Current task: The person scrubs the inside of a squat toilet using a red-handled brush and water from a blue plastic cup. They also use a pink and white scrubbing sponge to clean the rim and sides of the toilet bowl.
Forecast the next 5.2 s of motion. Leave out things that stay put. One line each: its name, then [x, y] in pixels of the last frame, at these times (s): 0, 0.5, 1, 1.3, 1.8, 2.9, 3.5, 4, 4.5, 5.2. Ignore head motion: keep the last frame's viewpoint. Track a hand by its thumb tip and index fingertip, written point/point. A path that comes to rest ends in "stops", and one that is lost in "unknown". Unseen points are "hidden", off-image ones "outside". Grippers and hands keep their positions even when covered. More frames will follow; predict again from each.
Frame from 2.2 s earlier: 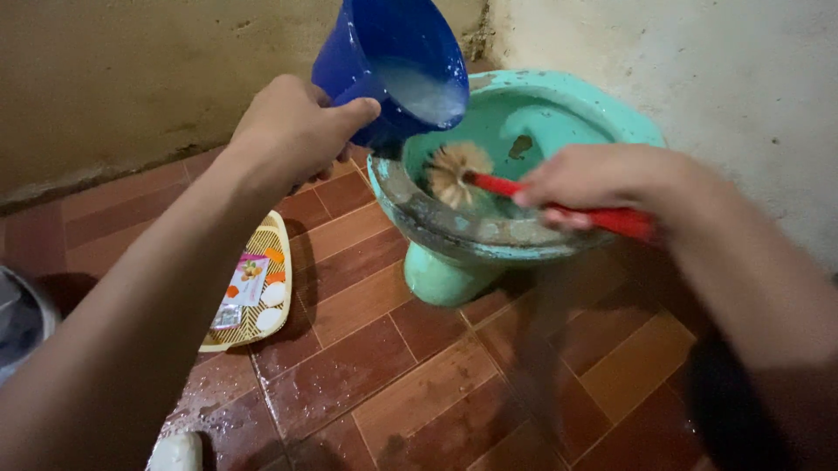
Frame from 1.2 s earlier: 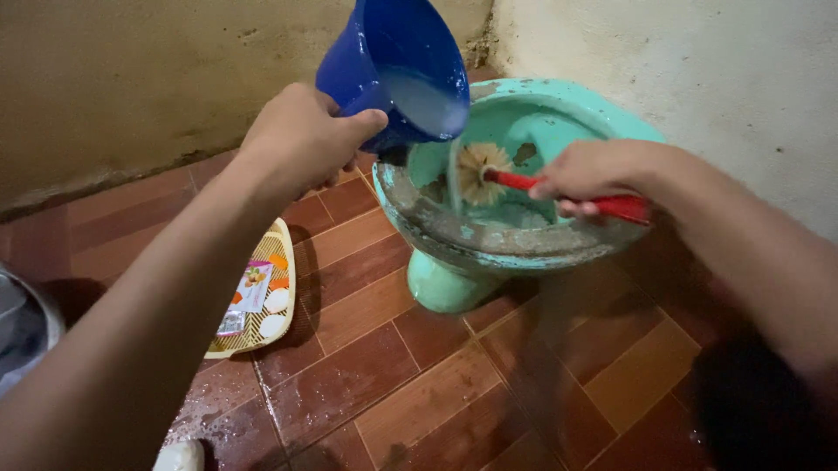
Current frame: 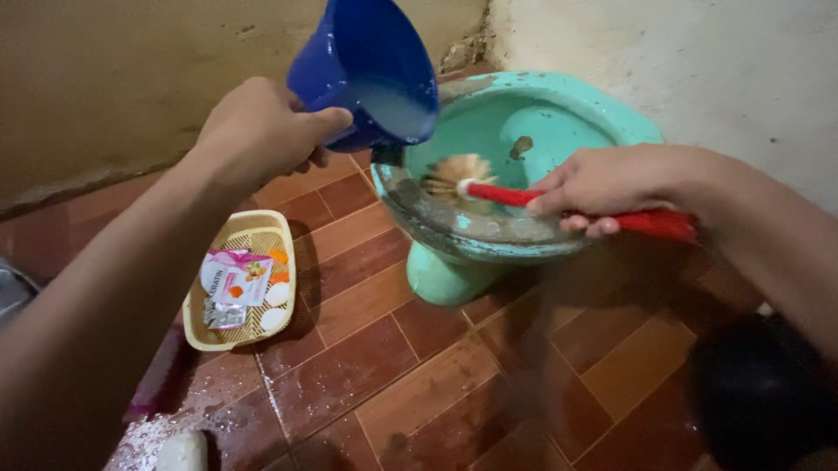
blue plastic water dipper: [363, 79] [359, 72] [397, 61] [424, 57] [431, 61] [380, 67] [378, 86] [393, 32] outside [388, 11]
red-handled toilet brush: [540, 200] [532, 182] [550, 159] [535, 153] [585, 204] [558, 205] [559, 222] [535, 181] [539, 189] [520, 232]
left hand: [344, 118]/[315, 156] [348, 127]/[320, 159] [385, 111]/[354, 145] [409, 104]/[373, 133] [413, 111]/[378, 125] [360, 104]/[344, 147] [361, 121]/[342, 170] [378, 83]/[370, 109] [387, 33]/[374, 88] [378, 76]/[358, 133]
right hand: [539, 205]/[524, 204] [528, 190]/[528, 203] [546, 158]/[549, 165] [526, 152]/[520, 156] [572, 200]/[582, 221] [543, 200]/[559, 226] [546, 224]/[536, 232] [527, 188]/[520, 189] [546, 197]/[537, 195] [525, 239]/[517, 239]

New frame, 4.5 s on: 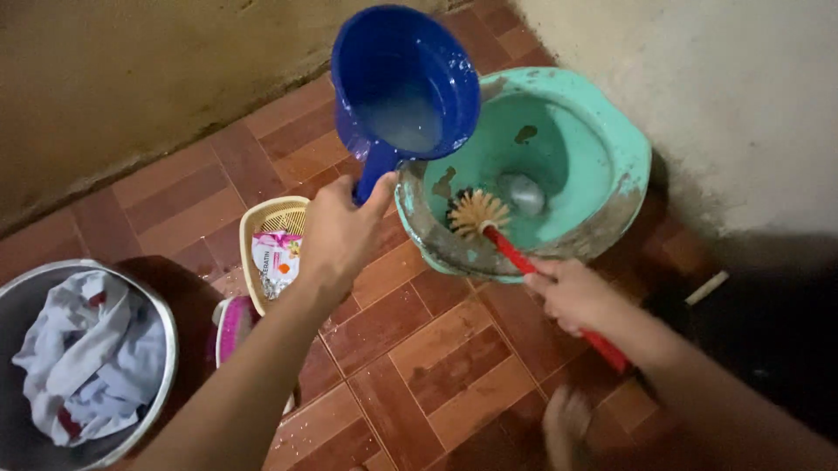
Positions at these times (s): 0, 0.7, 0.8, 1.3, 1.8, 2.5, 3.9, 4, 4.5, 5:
blue plastic water dipper: [403, 92] [395, 134] [400, 134] [397, 141] [393, 144] [399, 144] [396, 179] [400, 179] [398, 177] [421, 191]
red-handled toilet brush: [524, 264] [498, 316] [503, 295] [527, 298] [527, 304] [484, 291] [512, 339] [510, 342] [505, 326] [493, 320]
left hand: [392, 179]/[379, 209] [382, 221]/[363, 258] [387, 222]/[364, 256] [383, 225]/[365, 250] [383, 231]/[364, 260] [387, 229]/[372, 244] [387, 263]/[361, 272] [391, 262]/[364, 282] [387, 261]/[361, 284] [408, 263]/[379, 280]
right hand: [527, 278]/[522, 265] [500, 329]/[496, 317] [505, 300]/[500, 291] [531, 305]/[520, 300] [531, 310]/[523, 304] [484, 300]/[480, 308] [509, 349]/[507, 328] [509, 355]/[504, 333] [518, 366]/[522, 332] [507, 357]/[509, 323]

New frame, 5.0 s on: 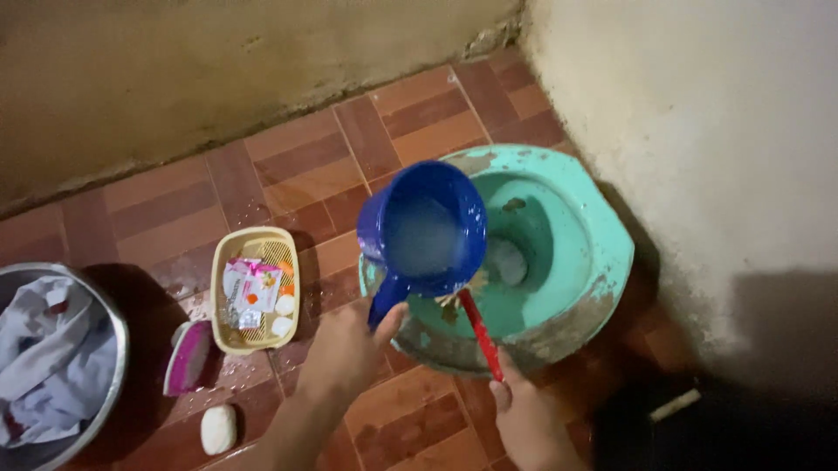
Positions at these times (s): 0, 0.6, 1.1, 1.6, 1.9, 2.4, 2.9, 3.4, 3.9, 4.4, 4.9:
blue plastic water dipper: [423, 233] [425, 224] [411, 213] [387, 209] stops
red-handled toilet brush: [484, 343] [560, 281] [475, 294] [555, 310] [519, 339] [505, 353] [529, 339] [545, 316] [506, 302] [476, 332] [499, 359]
left hand: [406, 305]/[380, 312] [402, 293]/[376, 311] [386, 283]/[356, 308] [365, 277]/[348, 319] [363, 280]/[348, 325] [368, 283]/[352, 315] [365, 283]/[347, 330] stops
right hand: [494, 379]/[499, 345] [574, 370]/[580, 315] [490, 332]/[486, 310] [604, 362]/[569, 374] [530, 363]/[516, 345] [528, 398]/[528, 369] [535, 356]/[539, 361] [541, 327]/[546, 337] [510, 324]/[516, 332] [480, 356]/[478, 351] [511, 406]/[515, 380]

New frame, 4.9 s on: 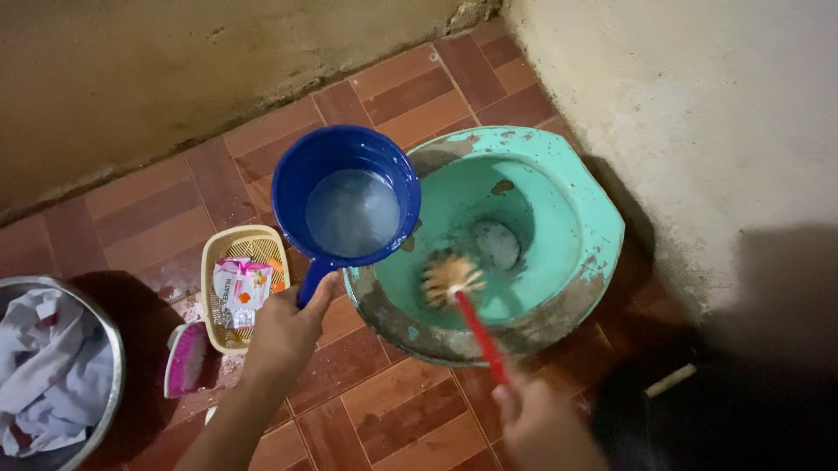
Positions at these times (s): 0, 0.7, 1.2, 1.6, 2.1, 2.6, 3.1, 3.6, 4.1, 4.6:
red-handled toilet brush: [484, 343] [479, 335] [511, 306] [489, 266] [466, 312] [493, 328] [504, 268] [448, 312] [499, 316] [520, 298]
right hand: [499, 390]/[503, 363] [491, 386]/[498, 358] [519, 335]/[522, 324] [490, 290]/[493, 291] [473, 351]/[476, 327] [503, 375]/[512, 351] [507, 285]/[508, 286] [461, 350]/[463, 333] [513, 359]/[519, 335] [521, 313]/[519, 312]

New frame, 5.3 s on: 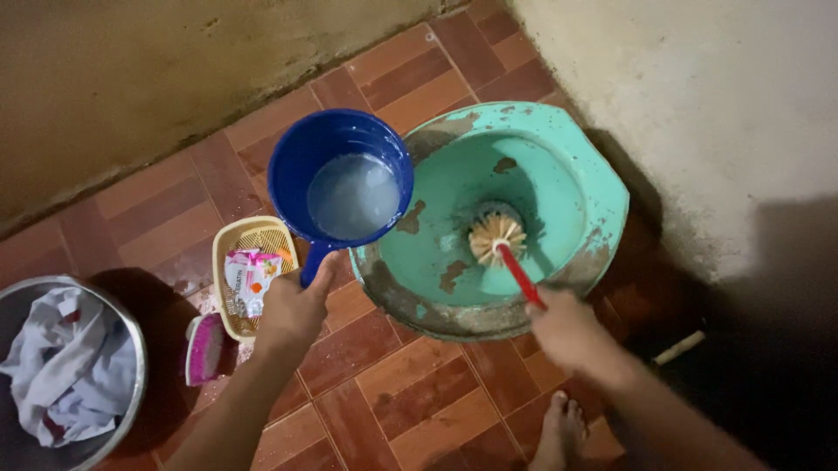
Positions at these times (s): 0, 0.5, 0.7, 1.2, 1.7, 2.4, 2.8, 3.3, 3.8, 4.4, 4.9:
red-handled toilet brush: [524, 283] [480, 254] [531, 279] [481, 244] [447, 295] [441, 277] [518, 278] [473, 268] [498, 281] [514, 283] [519, 269]
right hand: [528, 307]/[526, 296] [490, 287]/[489, 265] [534, 299]/[535, 288] [480, 269]/[488, 269] [459, 336]/[461, 308] [445, 319]/[454, 293] [520, 303]/[518, 298] [472, 300]/[483, 277] [498, 312]/[508, 291] [516, 310]/[514, 300] [518, 285]/[519, 279]

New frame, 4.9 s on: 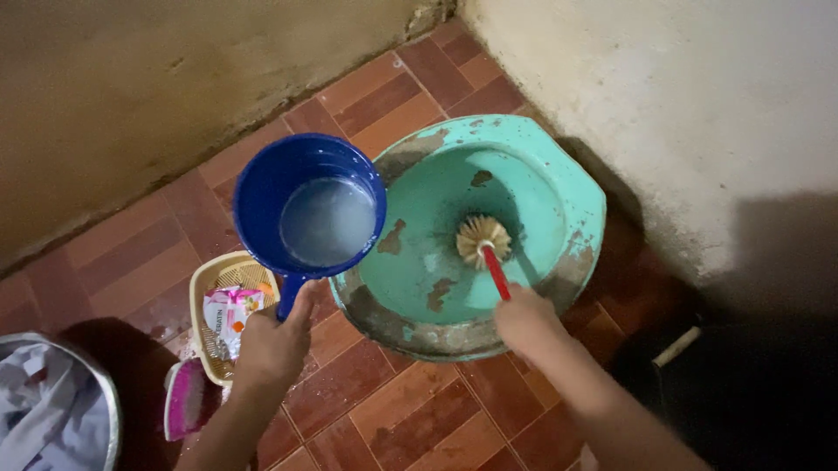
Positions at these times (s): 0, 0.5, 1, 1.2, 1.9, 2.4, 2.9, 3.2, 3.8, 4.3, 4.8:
blue plastic water dipper: [309, 211] [310, 213] [309, 213] [307, 213] [313, 213] [318, 210] [250, 244] [216, 310] [247, 353] [267, 356] [245, 299]
red-handled toilet brush: [501, 284] [443, 283] [426, 321] [469, 238] [449, 307] [440, 335] [417, 348] [407, 292] [460, 359] [488, 321] [478, 292]
left hand: [312, 289]/[309, 340] [311, 290]/[310, 334] [311, 288]/[303, 342] [310, 290]/[305, 339] [315, 288]/[305, 339] [317, 282]/[311, 333] [270, 332]/[281, 365] [243, 388]/[262, 435] [264, 428]/outside [284, 407]/[295, 433] [268, 355]/[285, 379]
right hand: [502, 301]/[503, 294] [449, 319]/[452, 305] [433, 354]/[438, 335] [465, 259]/[469, 256] [453, 334]/[456, 312] [453, 388]/[457, 343] [442, 422]/[445, 366] [429, 349]/[434, 303] [465, 415]/[480, 370] [494, 400]/[498, 365] [491, 357]/[493, 334]

